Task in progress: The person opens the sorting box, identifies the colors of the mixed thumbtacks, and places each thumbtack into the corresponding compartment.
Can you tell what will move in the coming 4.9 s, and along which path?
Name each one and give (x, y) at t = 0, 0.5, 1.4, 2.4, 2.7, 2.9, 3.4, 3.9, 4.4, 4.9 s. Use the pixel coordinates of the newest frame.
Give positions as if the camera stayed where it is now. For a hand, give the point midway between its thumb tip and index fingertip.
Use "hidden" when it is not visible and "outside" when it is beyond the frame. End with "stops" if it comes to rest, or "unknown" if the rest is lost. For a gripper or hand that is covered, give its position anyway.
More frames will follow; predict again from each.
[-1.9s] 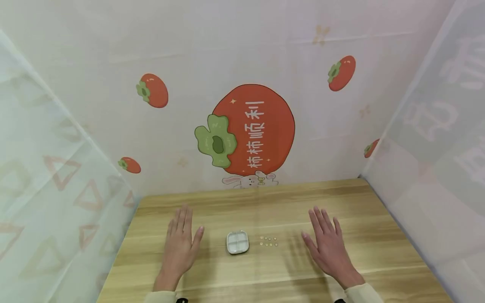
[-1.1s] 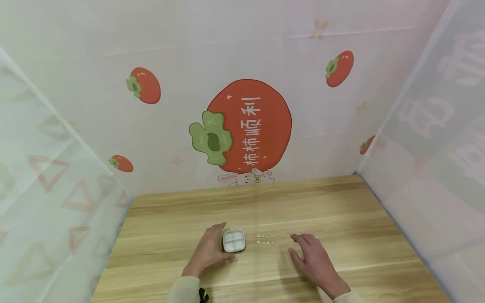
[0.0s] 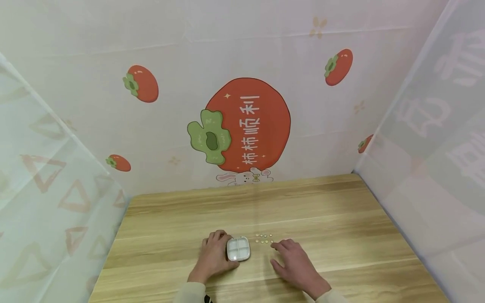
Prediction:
white four-compartment box with clear lid: (238, 249) (242, 256) (243, 258) (244, 259) (243, 259) (243, 259) (238, 254) (236, 251) stops
left hand: (232, 252) (236, 259) (237, 262) (235, 263) (235, 264) (235, 264) (229, 260) (227, 257) stops
right hand: (268, 255) (246, 259) (242, 260) (241, 246) (241, 244) (241, 243) (245, 238) (264, 238) (271, 242) (269, 242)

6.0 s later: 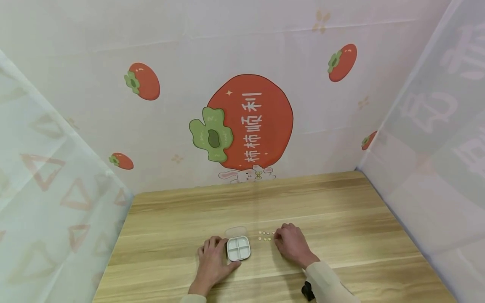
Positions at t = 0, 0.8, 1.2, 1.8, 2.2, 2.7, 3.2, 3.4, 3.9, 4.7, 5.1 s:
purple thumbtack: (275, 239) (267, 244) (268, 244) (271, 241) (272, 242) (267, 242) (246, 245) (239, 244) (234, 244) hidden hidden
right hand: (272, 242) (263, 246) (267, 245) (270, 243) (271, 244) (265, 243) (243, 246) (238, 247) (231, 245) stops

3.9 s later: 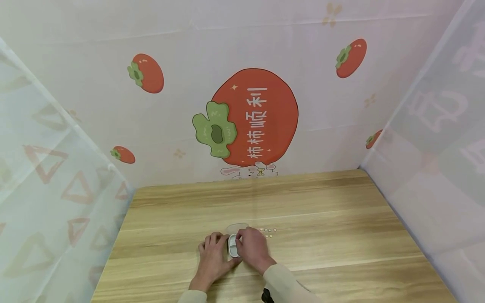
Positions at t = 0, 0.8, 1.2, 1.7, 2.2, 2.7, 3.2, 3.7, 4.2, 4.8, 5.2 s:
right hand: (233, 242) (233, 242) (232, 242) (233, 242) (260, 234) (276, 231) (273, 232) (273, 232) (273, 232) (271, 233) (269, 236)

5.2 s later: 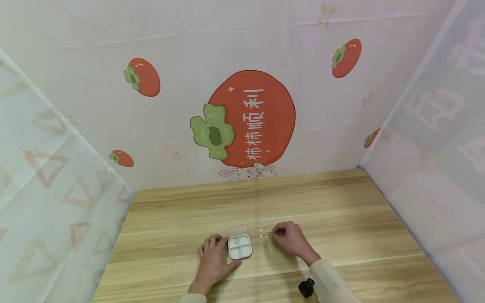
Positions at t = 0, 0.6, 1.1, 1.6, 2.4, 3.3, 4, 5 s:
purple thumbtack: (271, 233) (266, 237) (268, 239) (254, 241) (236, 241) hidden (235, 239) (235, 239)
right hand: (268, 237) (265, 238) (266, 239) (249, 242) (232, 245) (233, 245) (246, 242) (269, 231)

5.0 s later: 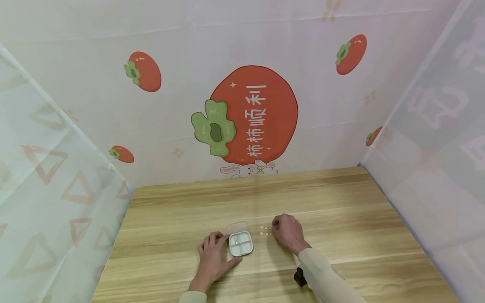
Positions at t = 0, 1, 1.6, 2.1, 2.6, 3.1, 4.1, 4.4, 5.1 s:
blue thumbtack: (271, 227) (271, 227) (266, 236) (270, 235) (271, 234) (256, 238) (244, 235) stops
right hand: (270, 229) (268, 229) (263, 238) (269, 236) (270, 236) (253, 240) (242, 240) (242, 240) (261, 233)

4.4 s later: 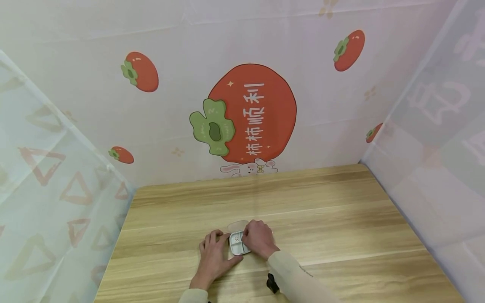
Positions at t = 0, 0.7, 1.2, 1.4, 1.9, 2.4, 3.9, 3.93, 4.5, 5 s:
green thumbtack: (271, 232) (271, 232) (271, 232) (271, 232) (271, 232) (269, 235) (274, 238) (274, 239) (272, 241) (268, 251)
right hand: (242, 239) (261, 231) (270, 232) (270, 233) (269, 235) (265, 239) (273, 241) (273, 241) (272, 243) (265, 252)

